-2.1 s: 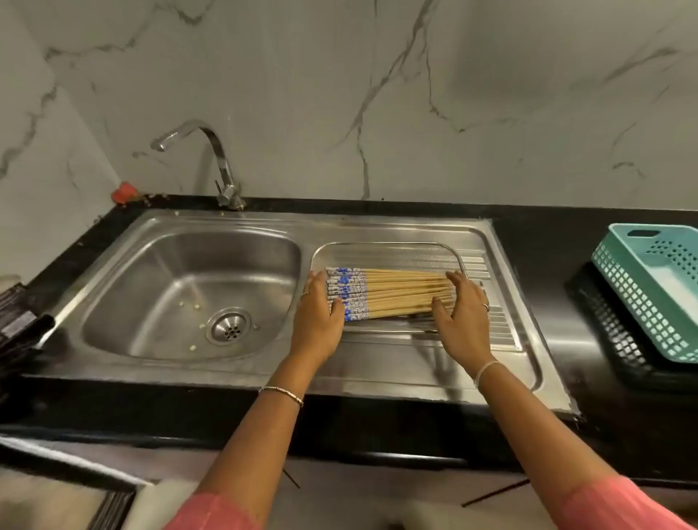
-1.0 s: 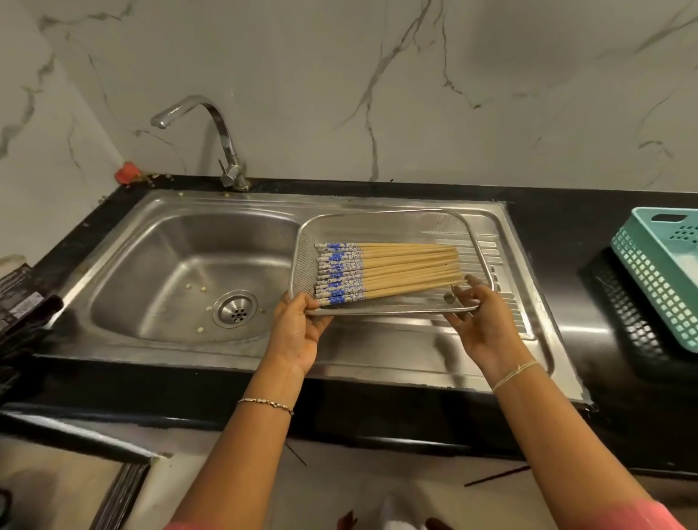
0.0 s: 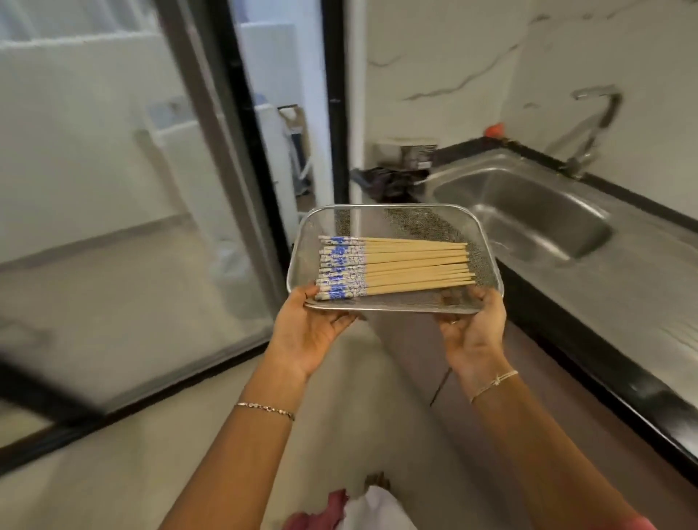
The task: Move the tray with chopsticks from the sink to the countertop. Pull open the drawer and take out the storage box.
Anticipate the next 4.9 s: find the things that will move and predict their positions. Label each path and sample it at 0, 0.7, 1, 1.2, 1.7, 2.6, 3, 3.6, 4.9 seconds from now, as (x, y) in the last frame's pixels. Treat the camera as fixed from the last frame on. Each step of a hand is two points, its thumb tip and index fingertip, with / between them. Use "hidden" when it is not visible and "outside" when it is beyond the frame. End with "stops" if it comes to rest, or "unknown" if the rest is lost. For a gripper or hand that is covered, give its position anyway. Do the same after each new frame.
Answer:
metal mesh tray: (393, 258) outside hidden hidden hidden hidden hidden hidden hidden
left hand: (321, 289)/(340, 280) outside unknown
right hand: (470, 287)/(462, 272) outside unknown

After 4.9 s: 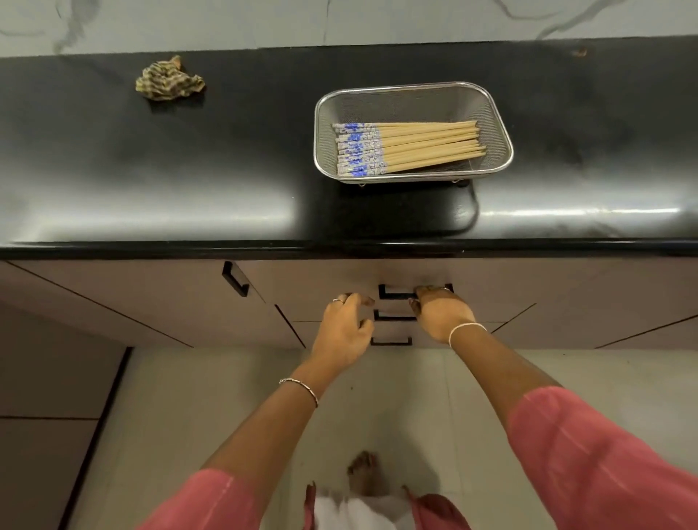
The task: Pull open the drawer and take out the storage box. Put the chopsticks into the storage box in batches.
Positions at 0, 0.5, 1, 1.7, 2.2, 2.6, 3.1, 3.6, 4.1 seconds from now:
kitchen drawer with black handle: (412, 288) (429, 308) (431, 329) (424, 334) (430, 339) stops
bunch of blue-patterned wooden chopsticks: hidden hidden hidden hidden hidden hidden hidden (414, 140) (436, 104)
left hand: (365, 316)/(372, 299) (393, 334)/(385, 303) (409, 452)/(397, 441) (416, 507)/(405, 507) (408, 320)/(411, 310) (396, 201)/(395, 164) (394, 183)/(390, 178) (394, 186)/(388, 177) (391, 133)/(393, 125)
right hand: (414, 297)/(418, 296) (422, 362)/(428, 367) (468, 435)/(469, 441) (479, 493)/(494, 520) (471, 302)/(476, 309) (442, 157)/(439, 145) (417, 170)/(403, 145) (416, 145)/(399, 143) (433, 107)/(421, 121)

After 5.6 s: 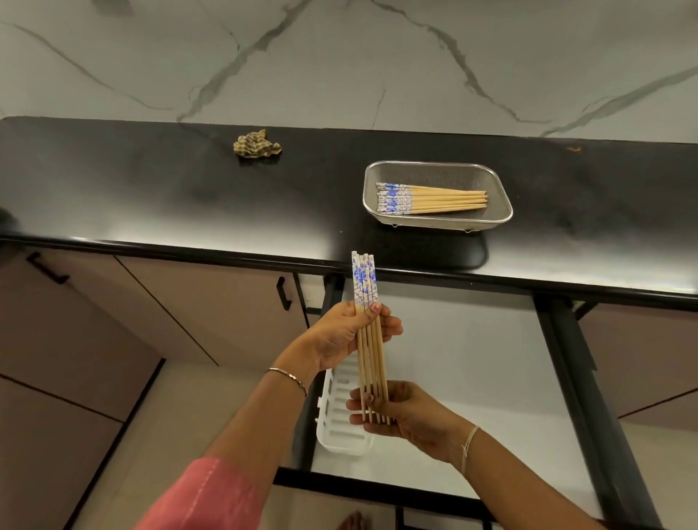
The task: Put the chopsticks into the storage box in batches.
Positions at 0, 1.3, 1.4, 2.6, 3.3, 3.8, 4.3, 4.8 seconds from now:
bunch of blue-patterned wooden chopsticks: (370, 337) (360, 387) (360, 390) (365, 393) (365, 385) stops
left hand: (380, 306)/(392, 316) (370, 398)/(365, 395) (371, 406)/(364, 401) (360, 393)/(363, 365) (415, 219)/(418, 207) (415, 218)/(420, 212) (410, 218)/(418, 213) (413, 214)/(417, 204)
right hand: (365, 397)/(352, 397) (366, 396)/(375, 381) (367, 398)/(375, 381) (369, 395)/(376, 383) (437, 221)/(438, 223) (438, 214)/(432, 192) (436, 198)/(425, 193) (446, 184)/(437, 182)

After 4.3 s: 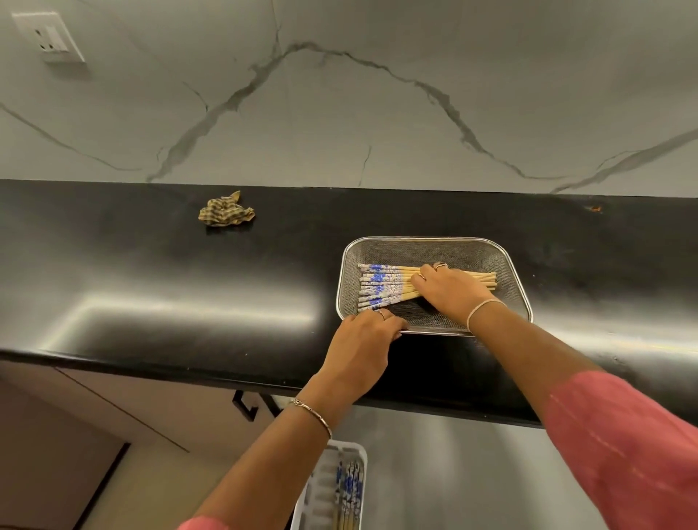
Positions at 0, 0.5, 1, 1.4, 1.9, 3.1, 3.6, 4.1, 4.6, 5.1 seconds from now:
bunch of blue-patterned wooden chopsticks: hidden (427, 266) (381, 418) outside outside outside outside outside outside hidden
left hand: (398, 327)/(408, 317) (402, 324)/(406, 308) (382, 345)/(405, 360) (357, 489)/(368, 489) outside outside outside/(318, 519) outside/(321, 529) (363, 439)/(366, 413) (413, 332)/(409, 317)
right hand: (432, 287)/(418, 279) (444, 275)/(432, 273) (383, 392)/(365, 400) (333, 529)/outside outside outside outside outside (386, 463)/(394, 460) (437, 298)/(442, 291)

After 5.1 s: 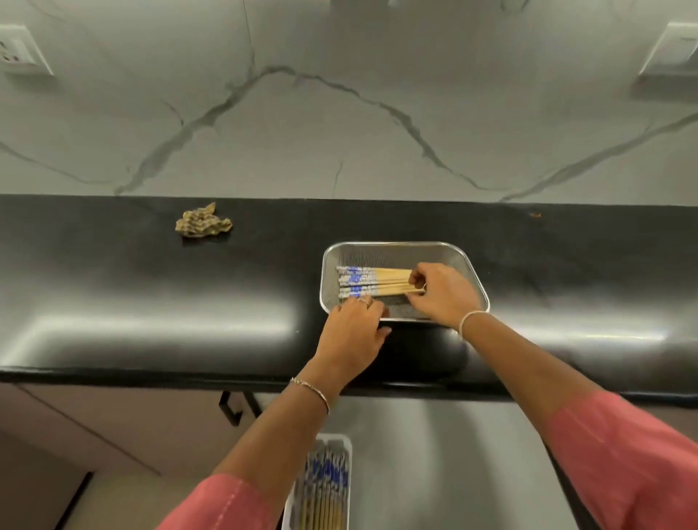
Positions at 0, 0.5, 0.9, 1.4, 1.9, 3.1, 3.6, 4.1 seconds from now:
bunch of blue-patterned wooden chopsticks: hidden hidden (402, 282) (393, 259) (340, 454) outside stops
left hand: (390, 322)/(386, 310) (392, 320)/(385, 315) (390, 321)/(385, 315) (356, 289)/(357, 283) (350, 399)/(365, 402) (292, 525)/(297, 479) outside/(304, 526) outside
right hand: (409, 292)/(413, 286) (406, 291)/(391, 274) (405, 279)/(397, 277) (394, 272)/(391, 286) (324, 436)/(308, 449) outside outside outside

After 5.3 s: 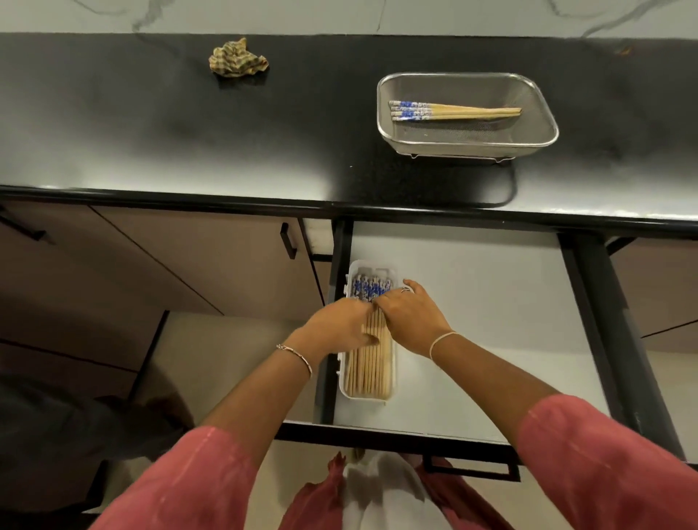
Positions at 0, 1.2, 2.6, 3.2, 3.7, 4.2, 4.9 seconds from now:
bunch of blue-patterned wooden chopsticks: (455, 111) (454, 113) (430, 196) (385, 300) (386, 312) (383, 319) (378, 331)
left hand: (377, 341)/(377, 320) (458, 142)/(436, 153) (437, 172)/(450, 166) (396, 282)/(399, 279) (399, 296)/(405, 296) (392, 334)/(394, 328) (386, 342)/(374, 337)
right hand: (383, 316)/(379, 309) (480, 119)/(469, 105) (426, 218)/(412, 226) (390, 350)/(376, 359) (382, 365)/(369, 363) (380, 368)/(367, 369) (396, 352)/(404, 350)

